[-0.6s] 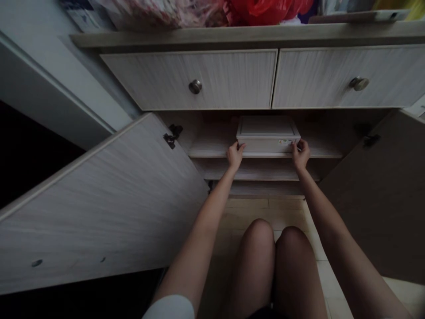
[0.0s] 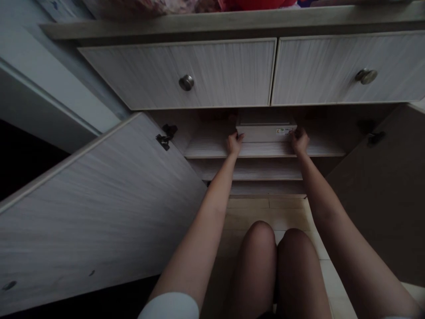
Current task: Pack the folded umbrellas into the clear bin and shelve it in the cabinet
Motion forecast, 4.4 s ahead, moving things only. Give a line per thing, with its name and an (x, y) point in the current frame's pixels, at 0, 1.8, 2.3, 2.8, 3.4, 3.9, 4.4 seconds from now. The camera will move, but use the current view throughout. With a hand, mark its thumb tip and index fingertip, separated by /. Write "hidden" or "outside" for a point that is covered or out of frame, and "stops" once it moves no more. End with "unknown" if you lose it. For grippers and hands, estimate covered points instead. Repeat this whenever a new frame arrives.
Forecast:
light wood cabinet door: (106, 217) (106, 217) (106, 217) (142, 210) (198, 181) (212, 168) (216, 161)
light wood cabinet door: (386, 191) (386, 191) (386, 191) (384, 196) (345, 175) (325, 159) (316, 154)
left hand: (243, 135)/(243, 138) (193, 176)/(192, 168) unknown
right hand: (291, 130)/(293, 131) (348, 200)/(352, 189) unknown

